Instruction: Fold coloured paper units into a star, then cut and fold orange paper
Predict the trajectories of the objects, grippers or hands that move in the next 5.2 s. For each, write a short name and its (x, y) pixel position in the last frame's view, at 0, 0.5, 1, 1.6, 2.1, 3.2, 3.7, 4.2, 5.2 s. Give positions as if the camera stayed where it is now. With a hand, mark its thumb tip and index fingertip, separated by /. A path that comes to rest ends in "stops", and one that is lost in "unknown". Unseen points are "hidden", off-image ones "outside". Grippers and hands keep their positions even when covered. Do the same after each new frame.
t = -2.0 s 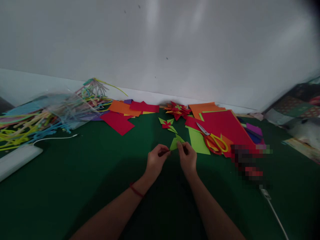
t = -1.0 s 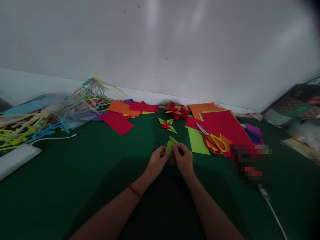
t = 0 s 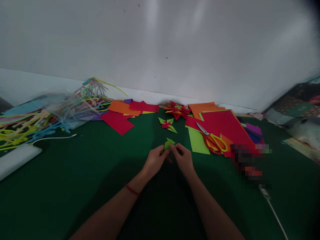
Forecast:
folded green paper unit: (169, 144) (171, 146) (171, 148) (172, 152) (175, 149) (189, 143) (191, 140) (182, 139) (174, 144)
green and red paper star: (167, 125) (167, 125) (167, 125) (167, 125) (167, 125) (169, 124) (167, 124) (165, 131) (162, 141)
left hand: (170, 149)/(172, 153) (173, 150)/(175, 153) (175, 155)/(175, 157) (176, 156)/(175, 163) (176, 157)/(175, 161) (166, 124)/(168, 120) (164, 125)/(162, 121) (162, 134)/(159, 134) (162, 144)/(159, 144)
right hand: (171, 147)/(172, 153) (172, 146)/(172, 149) (172, 147)/(172, 151) (172, 149)/(176, 155) (179, 143)/(180, 149) (189, 139)/(191, 141) (192, 137)/(193, 138) (184, 140)/(184, 136) (174, 147)/(174, 144)

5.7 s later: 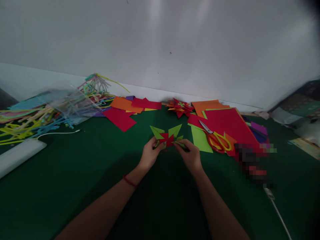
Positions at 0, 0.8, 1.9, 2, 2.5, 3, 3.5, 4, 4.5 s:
folded green paper unit: (179, 142) (178, 144) (176, 148) (175, 149) (184, 142) (172, 148) stops
green and red paper star: (167, 139) (169, 141) (169, 142) (169, 141) (174, 136) (162, 145) stops
left hand: (165, 142)/(165, 140) (166, 144)/(168, 141) (167, 145)/(168, 143) (166, 144)/(167, 142) (159, 139)/(158, 132) (163, 141)/(163, 138) (166, 144)/(165, 142) (165, 143)/(164, 140) (165, 142)/(165, 140)
right hand: (177, 145)/(174, 143) (177, 147)/(176, 148) (175, 146)/(172, 152) (174, 146)/(170, 147) (182, 143)/(180, 137) (180, 151)/(172, 140) (173, 151)/(174, 151) (171, 150)/(170, 148) (172, 148)/(171, 145)

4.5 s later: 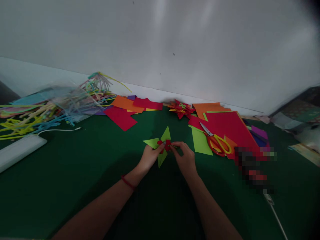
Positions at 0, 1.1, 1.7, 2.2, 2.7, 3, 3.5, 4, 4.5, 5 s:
green and red paper star: (164, 146) (164, 146) (163, 146) (162, 146) (163, 146) (161, 144) (161, 144) (162, 146) (179, 133) (171, 136)
right hand: (173, 149)/(171, 145) (170, 150)/(172, 145) (171, 147)/(171, 147) (170, 151)/(170, 154) (171, 150)/(169, 152) (168, 153)/(166, 152) (168, 151)/(167, 151) (170, 151)/(168, 154) (182, 142)/(179, 141) (176, 143)/(175, 143)

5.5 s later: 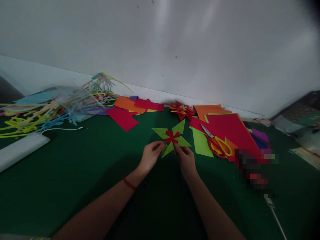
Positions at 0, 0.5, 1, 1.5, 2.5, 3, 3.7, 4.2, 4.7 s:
green and red paper star: (173, 137) (168, 140) (168, 141) (169, 145) (172, 143) (170, 151) (166, 149) (166, 151) (170, 151)
right hand: (177, 145)/(175, 147) (173, 147)/(171, 148) (178, 144)/(177, 141) (174, 148)/(172, 150) (176, 149)/(175, 143) (183, 145)/(178, 138) (173, 148)/(171, 146) (172, 150)/(169, 148) (179, 146)/(175, 145)

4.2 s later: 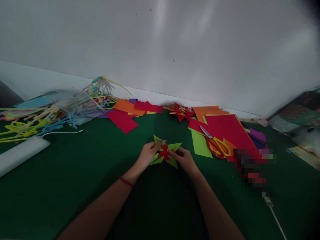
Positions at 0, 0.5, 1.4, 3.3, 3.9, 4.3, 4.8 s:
green and red paper star: (165, 152) (169, 152) (180, 104) stops
large orange paper sheet: (206, 111) (206, 111) (206, 111) (210, 107) (216, 105) (212, 93) (191, 115)
left hand: (162, 141)/(166, 144) (165, 150)/(164, 150) (148, 132)/(151, 136) (201, 115)/(198, 113) (206, 115)/(203, 113) (198, 99)/(198, 100) (175, 119)/(174, 120)
right hand: (171, 151)/(168, 149) (177, 147)/(174, 146) (190, 128)/(190, 124) (214, 146)/(212, 138) (213, 145)/(210, 139) (213, 145)/(211, 138) (219, 135)/(209, 132)

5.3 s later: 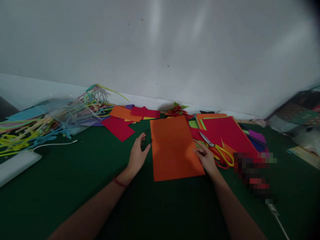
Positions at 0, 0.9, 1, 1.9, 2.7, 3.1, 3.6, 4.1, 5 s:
large orange paper sheet: (174, 147) (168, 151) (168, 152) (172, 152) (171, 147) (174, 146) (172, 144) (171, 146) (169, 141)
left hand: (150, 144)/(146, 134) (164, 177)/(164, 158) (164, 177)/(164, 159) (158, 166)/(155, 173) (159, 169)/(165, 156) (167, 175)/(171, 160) stops
right hand: (195, 149)/(195, 141) (194, 159)/(188, 157) (193, 158)/(188, 157) (189, 162)/(191, 166) (188, 159)/(192, 165) (186, 159)/(189, 165) (185, 158)/(186, 161) (176, 146)/(181, 151) (174, 143)/(178, 148)

